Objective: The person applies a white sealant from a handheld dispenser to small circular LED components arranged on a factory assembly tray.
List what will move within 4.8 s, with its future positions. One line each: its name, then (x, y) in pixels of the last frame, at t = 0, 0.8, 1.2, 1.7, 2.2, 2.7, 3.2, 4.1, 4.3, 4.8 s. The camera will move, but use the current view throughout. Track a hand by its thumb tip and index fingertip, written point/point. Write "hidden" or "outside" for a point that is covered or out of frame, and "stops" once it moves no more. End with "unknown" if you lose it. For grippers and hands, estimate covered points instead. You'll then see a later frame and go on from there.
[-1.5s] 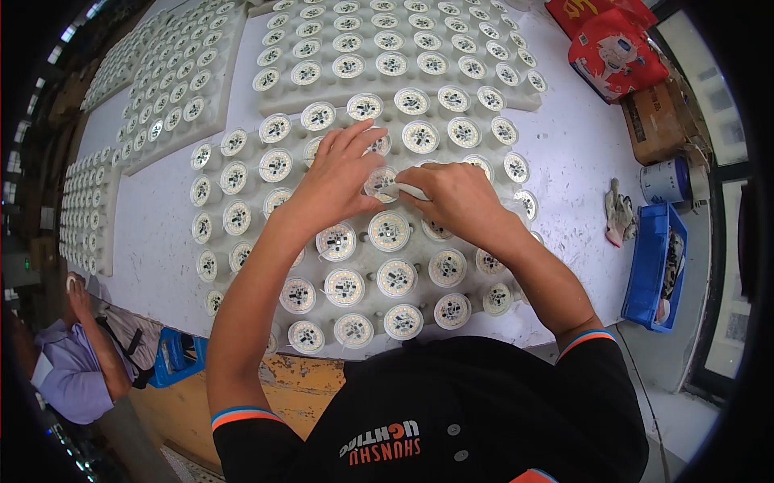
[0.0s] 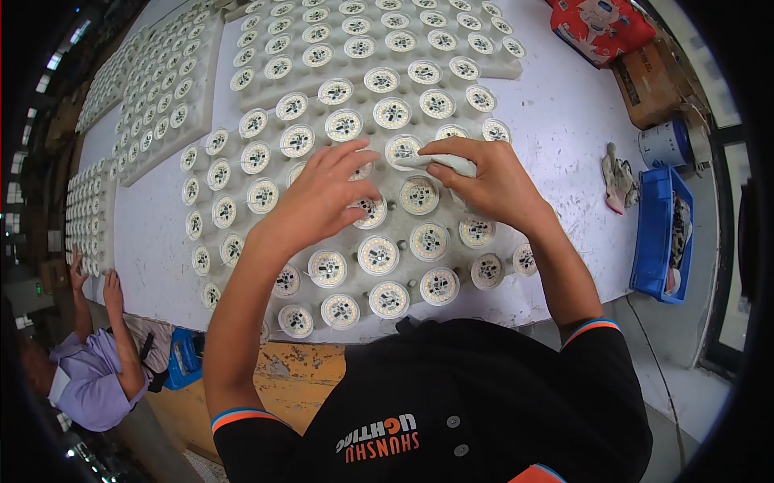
white cone-shaped sealant dispenser: (452, 163) (443, 170) (418, 201) (409, 213) (398, 217) (394, 217) (394, 218) (442, 187) (455, 183) (458, 184)
left hand: (359, 217)/(367, 202) (340, 218)/(346, 193) (357, 231)/(366, 187) (350, 221)/(353, 192) (348, 211)/(354, 189) (348, 212)/(353, 190) (349, 212)/(354, 190) (355, 240)/(356, 231) (372, 258)/(374, 247) (382, 253)/(382, 247)
right hand: (430, 172)/(426, 154) (422, 179)/(417, 160) (406, 212)/(396, 189) (399, 222)/(393, 201) (391, 226)/(385, 207) (389, 223)/(385, 208) (388, 227)/(386, 209) (419, 196)/(415, 177) (432, 190)/(428, 172) (434, 191)/(430, 173)

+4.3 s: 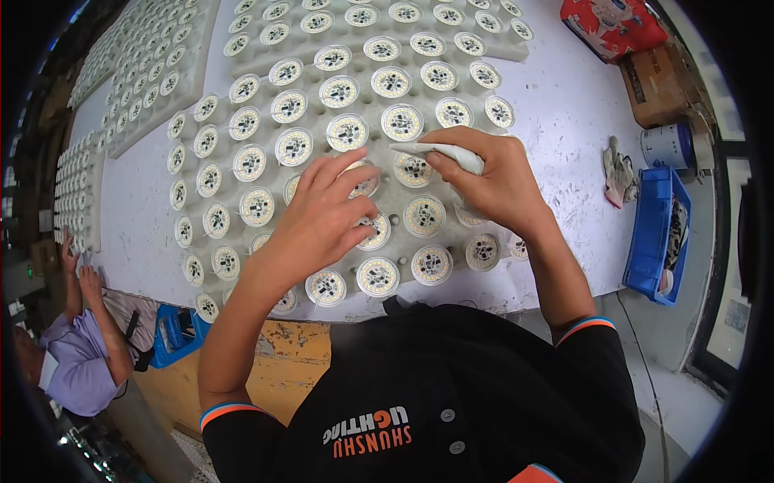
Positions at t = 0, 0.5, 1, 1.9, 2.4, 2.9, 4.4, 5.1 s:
white cone-shaped sealant dispenser: (456, 155) (458, 156) (440, 179) (406, 234) (404, 235) (406, 236) (466, 200) (460, 195)
left hand: (362, 231)/(364, 220) (373, 227)/(373, 220) (339, 234)/(339, 213) (372, 252)/(361, 207) unknown
right hand: (431, 161)/(427, 142) (433, 162)/(429, 143) (413, 187)/(411, 167) (405, 241)/(395, 224) (402, 243)/(400, 229) (404, 243)/(403, 230) (444, 207)/(441, 187) (443, 206)/(439, 185)

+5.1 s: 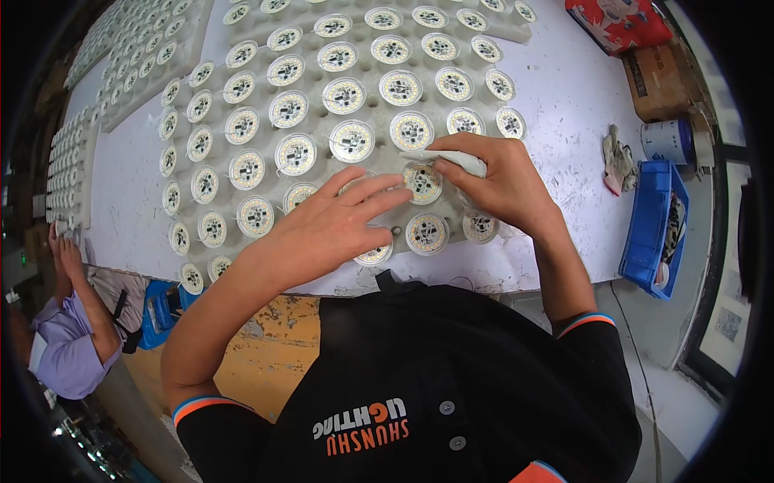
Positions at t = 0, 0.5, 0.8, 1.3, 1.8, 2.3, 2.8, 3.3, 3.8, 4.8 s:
white cone-shaped sealant dispenser: (460, 159) (462, 162) (463, 162) (460, 163) (464, 161) (451, 204) (414, 251) (414, 255) (413, 253) (549, 220)
left hand: (362, 246)/(369, 242) (362, 251)/(364, 247) (356, 245)/(354, 240) (356, 254)/(360, 247) (336, 227)/(334, 222) (344, 262)/(372, 221) (366, 267)/(372, 223) (370, 265)/(370, 220) (369, 265)/(369, 221) (393, 254)/(408, 228)
right hand: (441, 169)/(438, 150) (444, 171)/(439, 150) (445, 170)/(439, 150) (440, 171)/(435, 150) (437, 169)/(438, 147) (427, 216)/(419, 186) (409, 261)/(401, 237) (417, 260)/(403, 243) (418, 257)/(406, 243) (518, 227)/(520, 197)

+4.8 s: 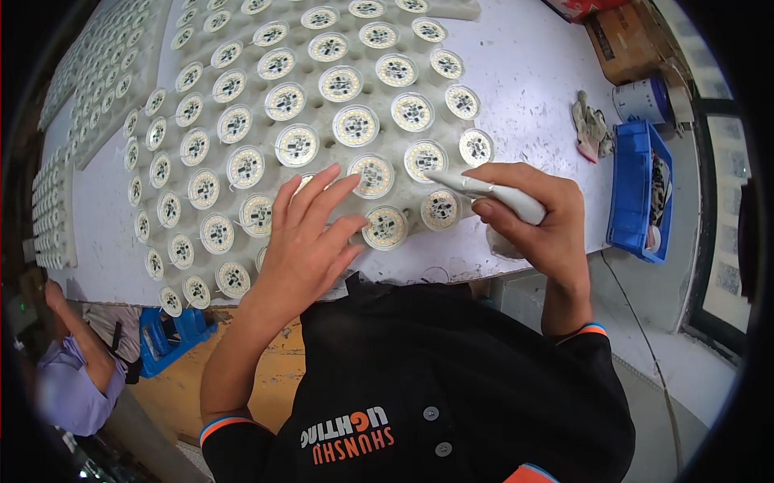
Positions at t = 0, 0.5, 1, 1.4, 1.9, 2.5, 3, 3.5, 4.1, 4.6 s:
white cone-shaped sealant dispenser: (504, 196) (501, 197) (523, 176) (514, 192) (512, 193) (459, 230) (434, 247) (430, 246) (430, 245) (435, 242)
left hand: (351, 254)/(359, 225) (374, 234)/(381, 221) (394, 211)/(407, 203) (371, 227)/(411, 205) (366, 246)/(408, 220) (375, 257)/(390, 201) (377, 255)/(384, 204) (379, 254)/(383, 204) unknown
right hand: (469, 208)/(467, 176) (474, 205)/(470, 181) (497, 179)/(496, 156) (485, 197)/(483, 170) (482, 199)/(481, 171) (438, 241)/(433, 210) (426, 255)/(421, 229) (422, 250)/(415, 229) stops

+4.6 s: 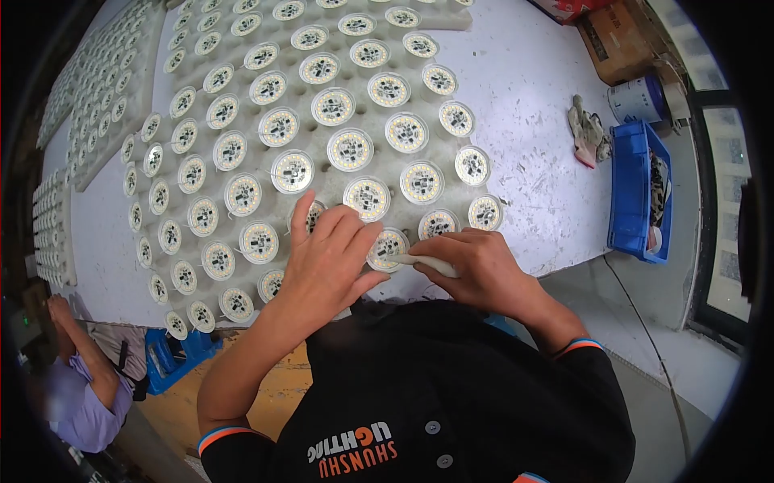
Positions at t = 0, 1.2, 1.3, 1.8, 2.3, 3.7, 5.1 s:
white cone-shaped sealant dispenser: (433, 263) (457, 240) (460, 239) (443, 206) (410, 210) (427, 199) (423, 165)
left hand: (376, 271)/(375, 228) (359, 229)/(347, 205) (365, 224)/(346, 190) (361, 227)/(366, 173) (359, 226)/(366, 167) (328, 175)/(331, 143) (342, 174)/(336, 131)
right hand: (425, 270)/(418, 250) (437, 251)/(431, 225) (441, 249)/(435, 222) (433, 217)/(423, 189) (408, 219)/(397, 195) (412, 205)/(402, 184) (403, 175)/(398, 150)

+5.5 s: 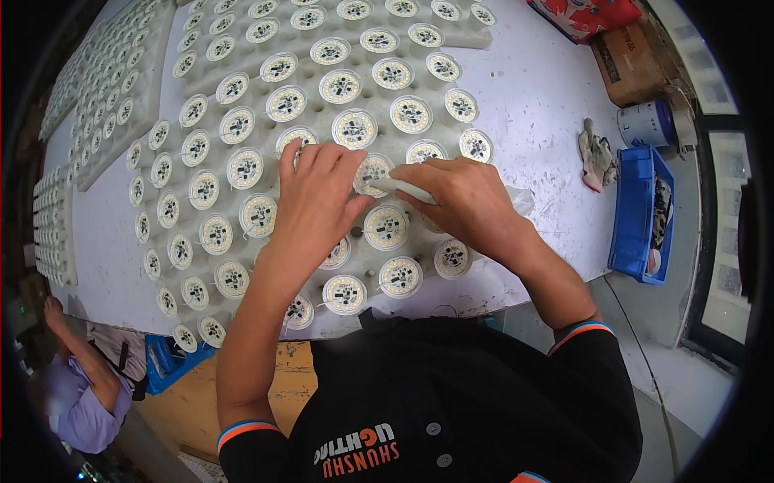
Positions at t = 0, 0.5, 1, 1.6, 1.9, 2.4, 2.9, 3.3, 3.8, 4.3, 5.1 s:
white cone-shaped sealant dispenser: (412, 191) (410, 190) (410, 190) (441, 180) (451, 188) (448, 188) (460, 177) (442, 144) (390, 141) stops
right hand: (407, 200)/(398, 176) (407, 198)/(398, 177) (406, 197)/(400, 178) (418, 187)/(413, 164) (431, 193)/(424, 171) (430, 195)/(424, 172) (436, 182)/(431, 158) (422, 151)/(420, 127) (380, 148)/(382, 129) stops

